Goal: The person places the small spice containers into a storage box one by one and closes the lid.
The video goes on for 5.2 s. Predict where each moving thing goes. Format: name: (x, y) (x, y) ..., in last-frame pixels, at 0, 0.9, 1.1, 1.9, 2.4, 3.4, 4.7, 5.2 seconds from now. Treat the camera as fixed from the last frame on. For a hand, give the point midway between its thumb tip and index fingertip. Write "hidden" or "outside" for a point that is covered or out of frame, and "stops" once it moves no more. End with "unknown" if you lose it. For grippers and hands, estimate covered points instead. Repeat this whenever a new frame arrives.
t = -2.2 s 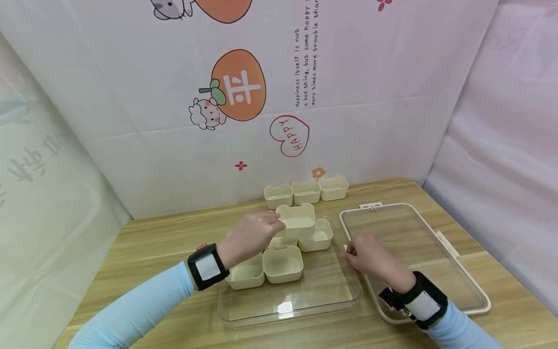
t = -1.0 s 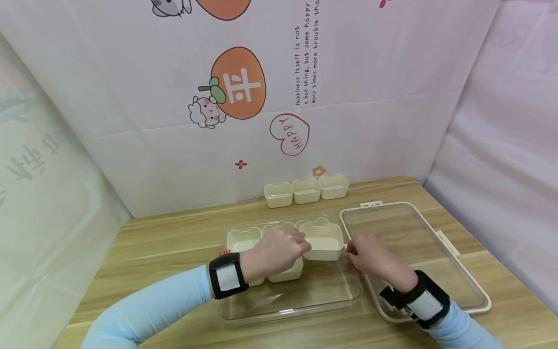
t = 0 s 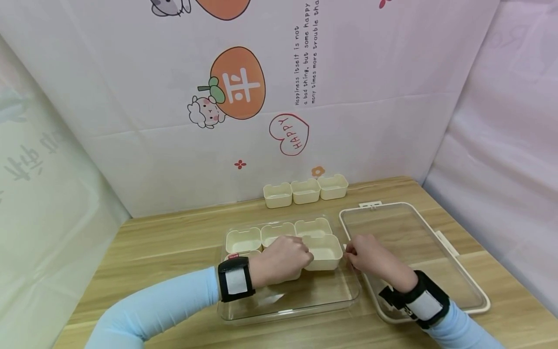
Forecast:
left hand: (302, 260) (305, 264) (305, 264) (305, 265) (304, 264) (296, 229) (279, 196) (275, 193)

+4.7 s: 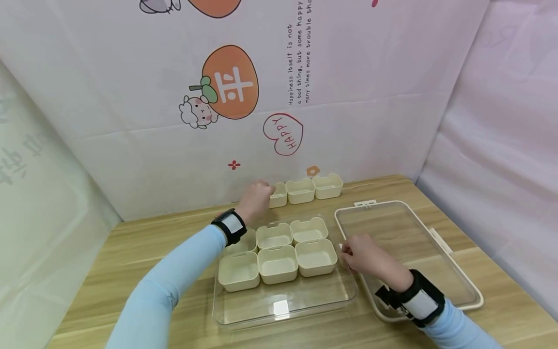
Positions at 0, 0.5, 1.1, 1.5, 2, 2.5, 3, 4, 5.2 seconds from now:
small cream spice container: (274, 195) (274, 195) (274, 195) (274, 195) (273, 195) (274, 194) (273, 192) (273, 200) (261, 208)
left hand: (274, 196) (270, 194) (272, 197) (271, 197) (273, 196) (274, 195) (268, 195) (267, 207) (251, 220)

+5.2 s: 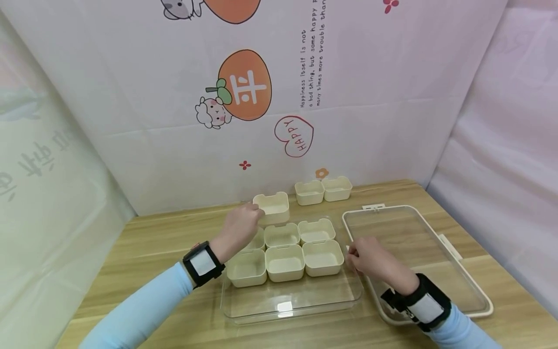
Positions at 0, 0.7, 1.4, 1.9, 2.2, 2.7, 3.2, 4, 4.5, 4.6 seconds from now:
small cream spice container: (271, 207) (264, 216) (260, 232) (259, 247) (260, 259) (262, 276) (258, 290) (255, 294) stops
left hand: (261, 218) (254, 228) (249, 245) (248, 261) (248, 270) (249, 288) (243, 303) (240, 312) stops

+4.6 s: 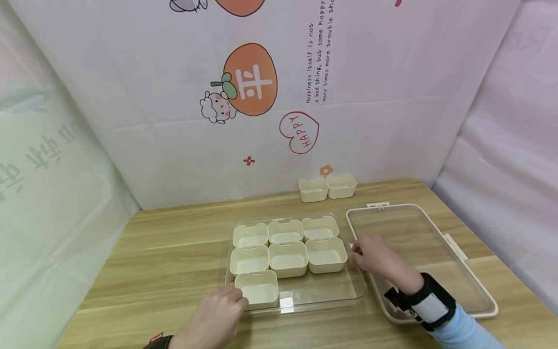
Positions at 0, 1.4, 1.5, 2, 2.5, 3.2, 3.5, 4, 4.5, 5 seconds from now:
left hand: (240, 309) (239, 307) (238, 308) (247, 305) (264, 275) (289, 238) (298, 227) (306, 212) (313, 199) (313, 188)

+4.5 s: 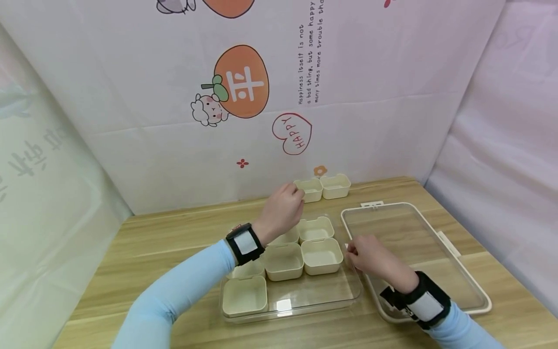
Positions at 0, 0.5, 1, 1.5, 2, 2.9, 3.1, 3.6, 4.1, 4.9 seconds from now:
left hand: (307, 200) (307, 189) (306, 185) (310, 189) (311, 189) unknown

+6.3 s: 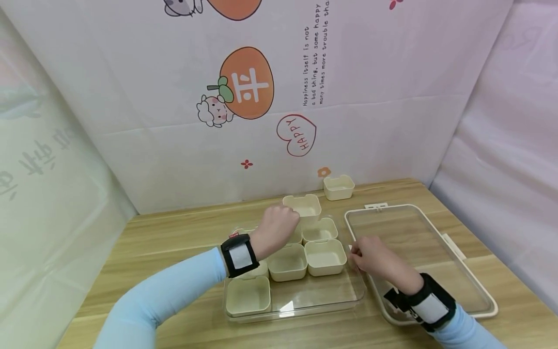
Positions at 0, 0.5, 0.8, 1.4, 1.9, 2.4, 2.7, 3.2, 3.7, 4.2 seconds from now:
small cream spice container: (302, 210) (300, 220) (299, 228) (295, 241) (292, 254) (290, 266) (292, 275) (294, 284) (294, 287) (295, 289)
left hand: (291, 221) (288, 233) (285, 240) (279, 256) (277, 270) (273, 283) (275, 289) (275, 300) (278, 302) (280, 306)

